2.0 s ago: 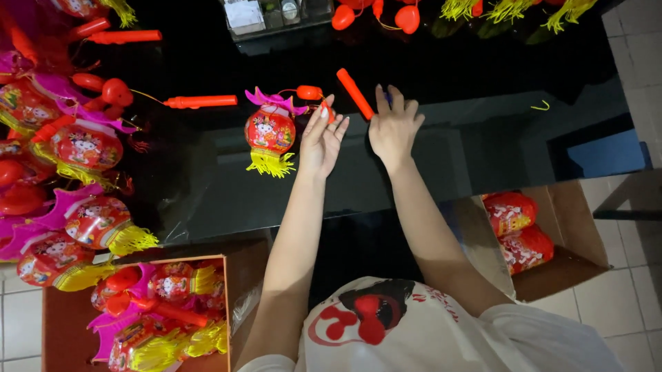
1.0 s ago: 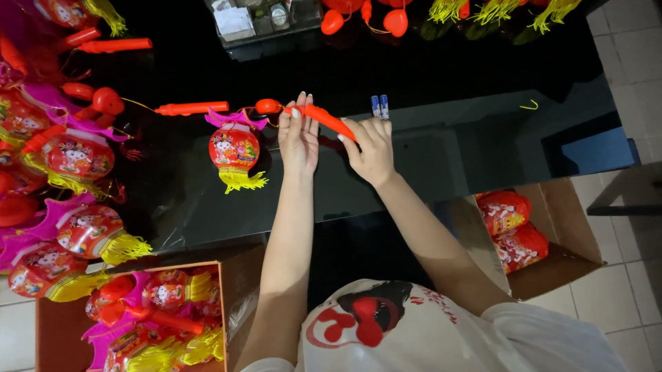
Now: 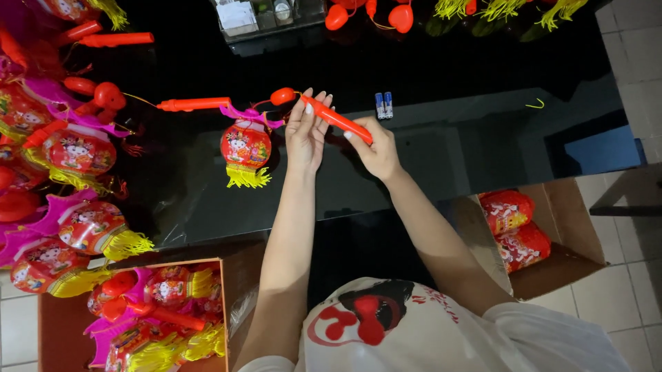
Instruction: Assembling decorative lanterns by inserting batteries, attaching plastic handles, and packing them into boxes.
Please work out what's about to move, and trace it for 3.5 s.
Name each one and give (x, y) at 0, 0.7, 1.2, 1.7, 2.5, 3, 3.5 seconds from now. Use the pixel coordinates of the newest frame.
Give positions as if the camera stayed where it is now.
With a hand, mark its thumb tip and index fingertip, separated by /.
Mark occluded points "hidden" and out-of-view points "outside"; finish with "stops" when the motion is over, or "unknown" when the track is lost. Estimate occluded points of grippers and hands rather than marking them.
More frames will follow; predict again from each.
red lantern with magenta top and yellow tassel: (246, 146) (247, 143) (248, 142) (250, 141) (250, 140) (250, 137) (239, 131)
red plastic handle tube: (344, 124) (334, 120) (333, 117) (345, 123) (347, 125) (348, 124) (347, 135)
left hand: (311, 106)/(310, 90) (316, 108)/(312, 89) (315, 110)/(310, 93) (321, 111)/(313, 93) (326, 114)/(320, 95) (328, 117)/(321, 98) (320, 173)/(313, 152)
right hand: (348, 134)/(351, 126) (349, 128)/(346, 143) (352, 127)/(347, 128) (339, 140)/(350, 114) (339, 138)/(350, 115) (341, 132)/(348, 117) (345, 140)/(344, 127)

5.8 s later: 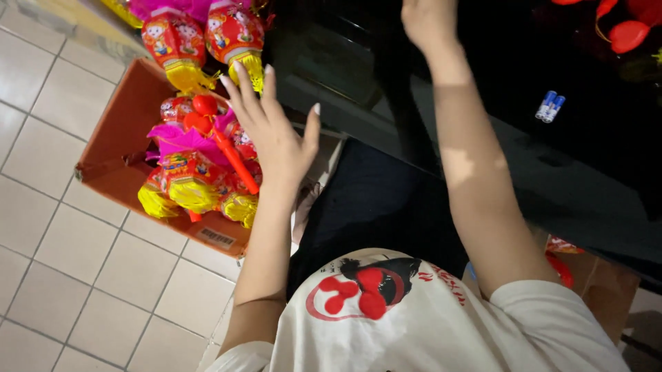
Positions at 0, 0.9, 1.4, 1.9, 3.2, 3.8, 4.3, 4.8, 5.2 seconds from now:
red lantern with magenta top and yellow tassel: hidden hidden (463, 144) (421, 98) (482, 132) (478, 132) (432, 106) (418, 98) (421, 96)
red plastic handle tube: hidden hidden (588, 121) (489, 123) (523, 135) (511, 137) (498, 131) (500, 138) (500, 139)
left hand: (316, 101)/(270, 70) (430, 151)/(430, 23) (453, 131)/(472, 114) (442, 110)/(424, 87) (474, 151)/(498, 129) (472, 155)/(500, 105) (451, 113)/(428, 98) (524, 123)/(520, 100) (524, 101)/(539, 95)

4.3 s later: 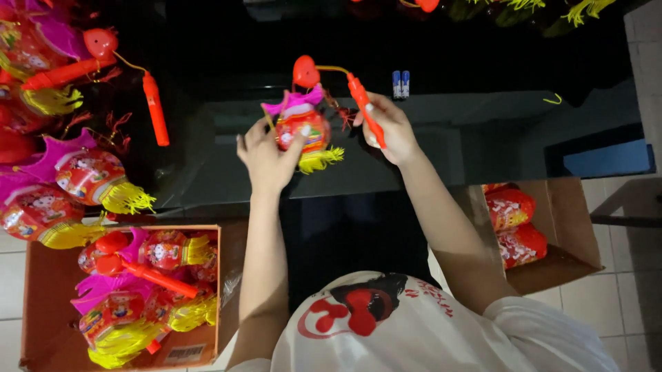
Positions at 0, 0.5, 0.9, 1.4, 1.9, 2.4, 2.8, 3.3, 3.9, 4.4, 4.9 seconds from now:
red lantern with magenta top and yellow tassel: (302, 130) (291, 127) (288, 127) (275, 126) (275, 126) (274, 127) stops
red plastic handle tube: (370, 120) (379, 123) (375, 125) (366, 106) (368, 102) (366, 100) (367, 98) (367, 98) (381, 88) (338, 96) (352, 94)
left hand: (307, 136)/(286, 131) (366, 114)/(356, 95) (358, 95)/(370, 82) (340, 86)/(347, 73) (331, 81)/(339, 69) (328, 79)/(335, 69) (327, 79)/(334, 68) (328, 79)/(336, 68) (321, 74)/(331, 69) (335, 82)/(328, 81) (347, 82)/(339, 83)
right hand: (368, 108)/(362, 95) (378, 104)/(368, 106) (370, 106)/(362, 108) (359, 112)/(365, 97) (366, 110)/(374, 99) (377, 106)/(375, 89) (377, 106)/(377, 91) (380, 104)/(380, 92) (381, 105)/(393, 97) (393, 89)/(404, 83) (405, 97)/(405, 78)

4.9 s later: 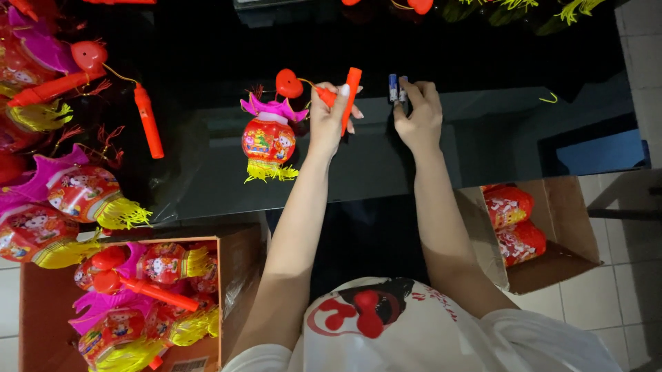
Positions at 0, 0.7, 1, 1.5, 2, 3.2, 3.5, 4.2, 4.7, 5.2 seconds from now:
red lantern with magenta top and yellow tassel: (268, 141) (267, 141) (266, 142) (267, 141) (265, 143) (264, 141) (263, 138) (243, 113) stops
red plastic handle tube: (349, 100) (357, 105) (362, 107) (360, 106) (355, 104) (367, 95) (343, 88) stops
blue and white battery: (402, 88) (409, 74) (391, 85) hidden hidden hidden hidden hidden hidden hidden
blue and white battery: (393, 87) (393, 87) (393, 87) (390, 79) (385, 73) (369, 62) (328, 69) hidden hidden hidden
left hand: (343, 89)/(335, 90) (355, 98)/(339, 103) (358, 102)/(340, 104) (356, 97)/(340, 103) (351, 93)/(338, 98) (320, 67)/(326, 63) (317, 63)/(319, 57) (326, 63)/(330, 52) (322, 64)/(330, 52) (329, 67)/(330, 50)
right hand: (401, 101)/(401, 82) (426, 76)/(428, 63) (404, 76)/(398, 70) (383, 82)/(388, 64) (387, 72)/(393, 54) (365, 91)/(362, 77) (336, 94)/(343, 74) (340, 94)/(349, 80) (343, 87)/(340, 80) (342, 91)/(348, 77)

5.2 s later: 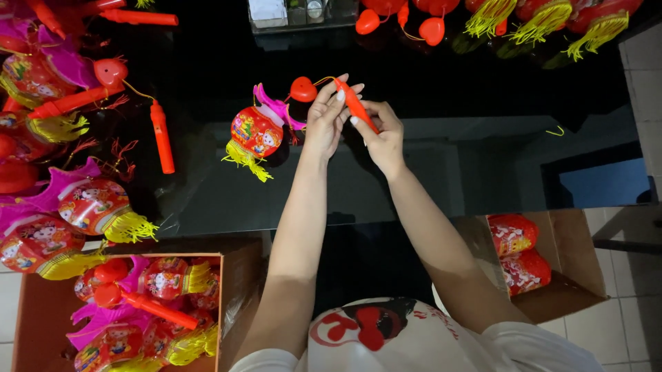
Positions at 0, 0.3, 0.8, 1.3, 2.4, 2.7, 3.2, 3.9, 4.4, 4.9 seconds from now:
red lantern with magenta top and yellow tassel: (257, 131) (257, 130) (254, 129) (255, 128) (258, 114) (259, 112) (257, 110) (257, 113) stops
red plastic handle tube: (359, 112) (356, 109) (357, 116) (360, 119) (360, 125) (360, 119) (361, 120) (358, 116) (358, 124) (361, 133)
left hand: (344, 93)/(346, 76) (346, 96)/(349, 79) (347, 100)/(346, 85) (351, 102)/(347, 87) (352, 101)/(349, 85) (351, 98)/(351, 86) (351, 100)/(350, 88) (350, 101)/(348, 88) stops

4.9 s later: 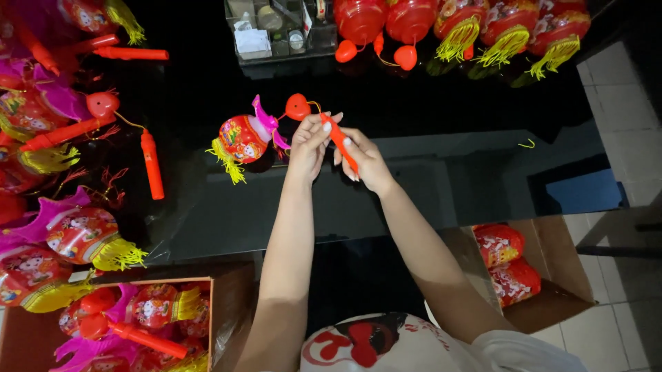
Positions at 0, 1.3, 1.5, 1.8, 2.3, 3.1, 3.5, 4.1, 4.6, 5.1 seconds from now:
red lantern with magenta top and yellow tassel: (244, 138) (247, 136) (252, 135) (275, 137) (313, 172) (320, 163) (319, 162) (315, 158) stops
red plastic handle tube: (344, 151) (350, 151) (350, 152) (347, 162) (366, 164) (363, 154) (357, 157) stops
left hand: (329, 123)/(328, 114) (334, 136)/(336, 119) (309, 186)/(315, 154) (293, 167)/(267, 107) (304, 157)/(309, 156) (298, 151)/(321, 153) (298, 152)/(317, 150) (292, 151)/(309, 145) stops
right hand: (347, 138)/(336, 130) (343, 145)/(338, 139) (346, 143)/(337, 143) (348, 147)/(335, 154) (365, 147)/(347, 145) (364, 135)/(349, 133) (354, 139)/(343, 134) (351, 142)/(347, 145) stops

